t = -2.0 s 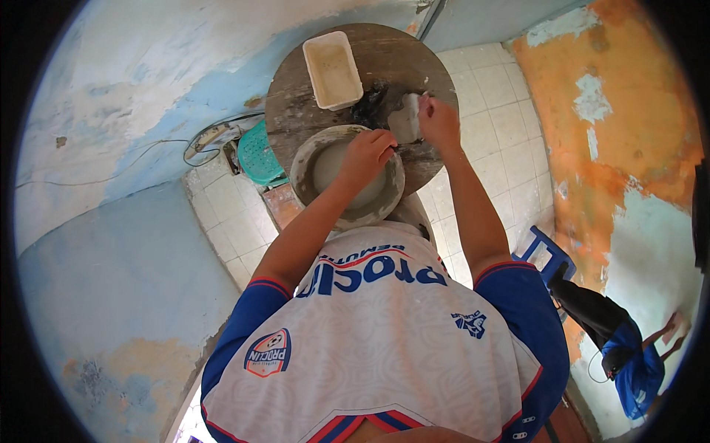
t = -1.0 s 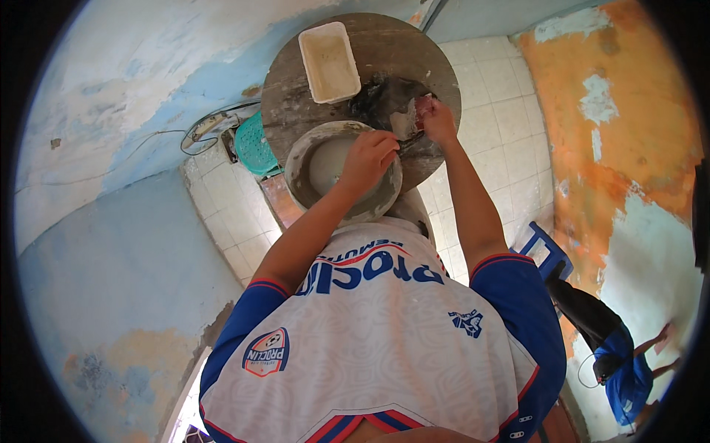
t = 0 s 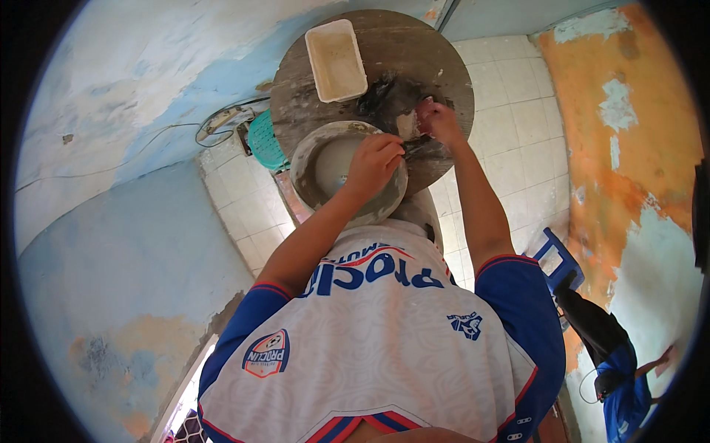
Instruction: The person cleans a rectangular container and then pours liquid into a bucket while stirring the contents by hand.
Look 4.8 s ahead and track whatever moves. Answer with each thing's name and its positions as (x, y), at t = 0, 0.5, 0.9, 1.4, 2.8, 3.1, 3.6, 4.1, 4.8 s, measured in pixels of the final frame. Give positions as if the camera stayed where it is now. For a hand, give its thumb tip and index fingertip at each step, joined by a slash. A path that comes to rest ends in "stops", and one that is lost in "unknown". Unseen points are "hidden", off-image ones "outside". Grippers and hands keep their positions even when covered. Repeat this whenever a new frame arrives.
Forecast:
red putty scraper coated in white plaster: (419, 120) (424, 117) (430, 119) (428, 121) (435, 94) (394, 58) (354, 59) (352, 51) (354, 53)
black plastic bag of powder: (397, 113) (397, 115) (406, 113) (405, 106) (364, 125) stops
left hand: (399, 159)/(399, 153) (391, 150)/(393, 144) (402, 152)/(406, 143) (402, 140)/(400, 123) (317, 200)/(313, 195) (291, 205)/(284, 200) (290, 227)/(283, 222) unknown
right hand: (425, 114)/(424, 111) (428, 115)/(425, 111) (436, 116)/(433, 110) (437, 122)/(433, 114) (454, 100)/(452, 90) (412, 59)/(409, 50) (357, 42)/(364, 47) (346, 41)/(354, 45) (349, 51)/(353, 48)

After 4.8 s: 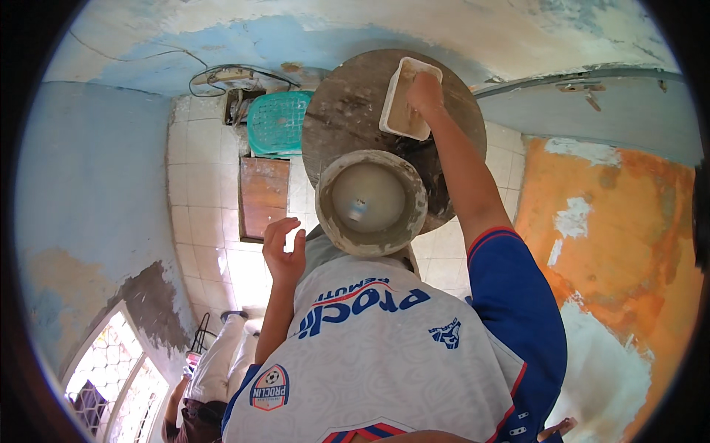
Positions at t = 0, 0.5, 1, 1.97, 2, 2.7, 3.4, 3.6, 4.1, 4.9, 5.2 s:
red putty scraper coated in white plaster: (412, 93) (413, 98) (422, 95) (417, 83) (414, 87) (408, 89) (451, 109) (497, 171) (447, 186) (440, 165) (437, 160)
black plastic bag of powder: (429, 173) (429, 173) (429, 173) (429, 173) (429, 173) (429, 173) (429, 173) (429, 173) (449, 177) (454, 176) (448, 175)
left hand: (301, 231)/(297, 224) (295, 233)/(291, 226) (290, 233)/(286, 226) (272, 215)/(267, 207) (273, 216)/(268, 208) (279, 221)/(273, 214) (292, 220)/(289, 211) (325, 215)/(324, 204) (426, 206)/(450, 204) (425, 189)/(433, 187) (416, 188)/(423, 186)
right hand: (409, 89)/(412, 88) (413, 92)/(416, 91) (431, 84)/(433, 92) (411, 84)/(410, 88) (410, 85)/(409, 90) (410, 81)/(410, 88) (465, 121)/(466, 112) (502, 186)/(505, 179) (452, 187)/(448, 186) (446, 150)/(439, 162) (442, 151)/(438, 157)

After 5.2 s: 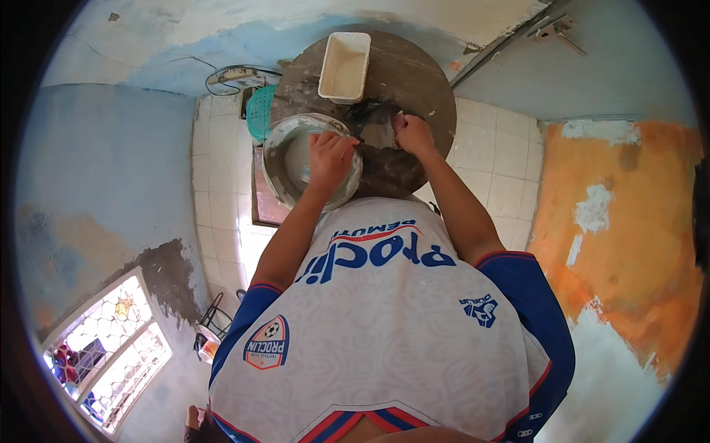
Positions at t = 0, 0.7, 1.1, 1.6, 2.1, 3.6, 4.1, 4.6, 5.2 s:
red putty scraper coated in white plaster: (396, 126) (380, 129) (376, 134) (391, 135) (398, 130) (405, 119) (376, 62) (361, 60) (372, 72)
left hand: (351, 146)/(355, 143) (352, 152)/(356, 148) (353, 151)/(358, 147) (358, 144)/(358, 137) (365, 149)/(363, 141) (347, 158)/(355, 142) (318, 177)/(312, 163) (304, 173)/(294, 164) (296, 178)/(284, 172)
right hand: (397, 117)/(399, 124) (386, 132)/(383, 128) (382, 135)/(380, 131) (402, 135)/(399, 132) (410, 129)/(405, 126) (421, 120)/(417, 117) (388, 62)/(386, 59) (358, 61)/(365, 62) (386, 69)/(384, 70)

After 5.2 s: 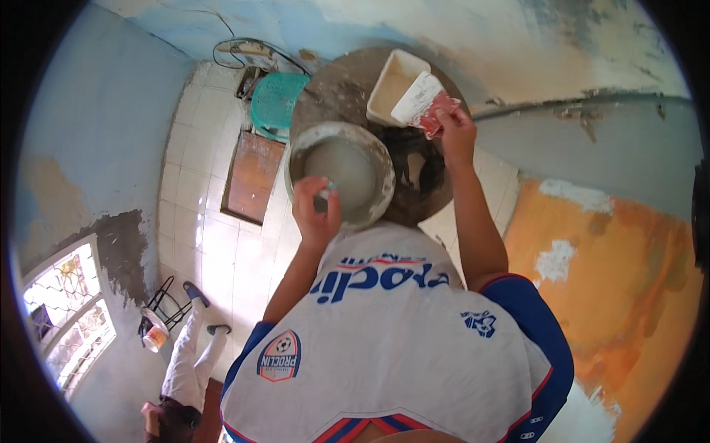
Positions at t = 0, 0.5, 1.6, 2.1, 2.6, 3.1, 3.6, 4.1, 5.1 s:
red putty scraper coated in white plaster: (426, 105) (450, 156) (425, 81) (404, 86) (412, 96) (410, 96) (408, 96) (416, 108) (413, 107)
left hand: (331, 192)/(324, 183) (363, 212)/(361, 196) (393, 125)/(381, 72) (386, 115)/(374, 61) (385, 117)/(378, 70) stops
right hand: (442, 108)/(437, 107) (461, 168)/(459, 161) (445, 98)/(437, 86) (416, 106)/(407, 95) (426, 117)/(417, 106) (418, 117)/(408, 106) (412, 112)/(405, 107) (426, 126)/(416, 119) (419, 120)/(415, 118)

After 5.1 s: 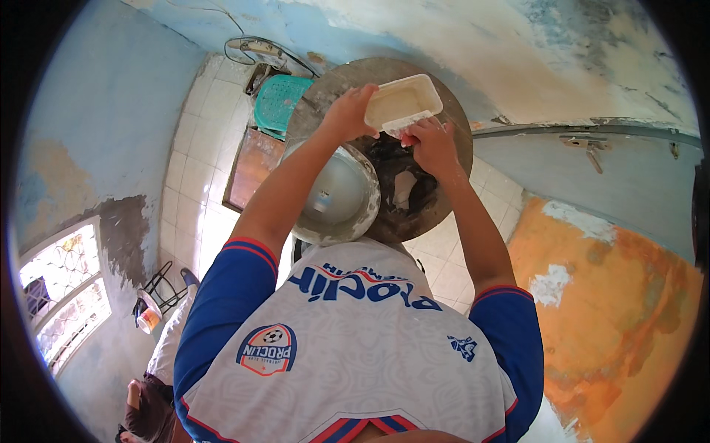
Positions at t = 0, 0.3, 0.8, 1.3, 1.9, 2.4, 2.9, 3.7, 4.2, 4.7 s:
red putty scraper coated in white plaster: (408, 125) (410, 128) (404, 121) (409, 122) (405, 106) (409, 120) (415, 126) (435, 147) (453, 107) (451, 99)
right hand: (414, 139)/(409, 136) (418, 145)/(410, 140) (413, 134)/(407, 130) (415, 125)/(411, 124) (421, 111)/(417, 108) (417, 122)/(420, 118) (422, 128)/(427, 124) (445, 148)/(449, 146) (459, 111)/(462, 112) (454, 100)/(458, 103)

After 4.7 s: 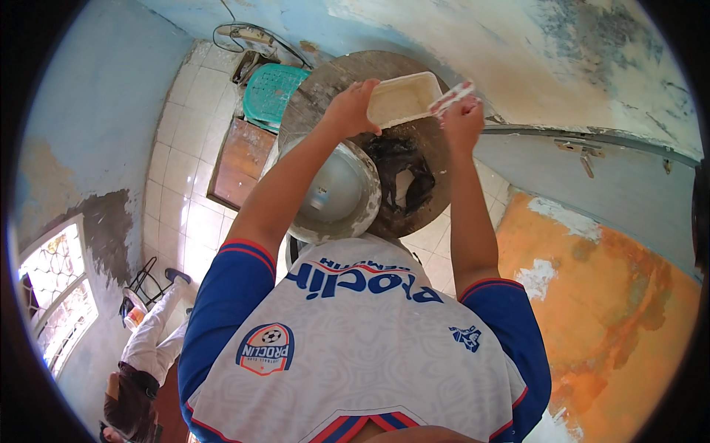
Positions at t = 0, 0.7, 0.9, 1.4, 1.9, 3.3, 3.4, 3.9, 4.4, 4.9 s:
red putty scraper coated in white plaster: (454, 100) (413, 105) (428, 99) (416, 98) (436, 125) (425, 94) (449, 99) (404, 135) (419, 126) (465, 125)
left hand: (377, 131)/(377, 83) (382, 130)/(379, 84) (380, 130)/(379, 84) (379, 130)/(380, 81) (380, 112)/(375, 79) (375, 126)/(371, 73) stops
right hand: (457, 101)/(460, 104) (420, 96)/(424, 98) (433, 92)/(435, 93) (427, 111)/(433, 104) (435, 132)/(439, 130) (433, 105)/(439, 102) (444, 111)/(447, 115) (410, 151)/(412, 146) (430, 141)/(432, 137) (468, 133)/(472, 133)

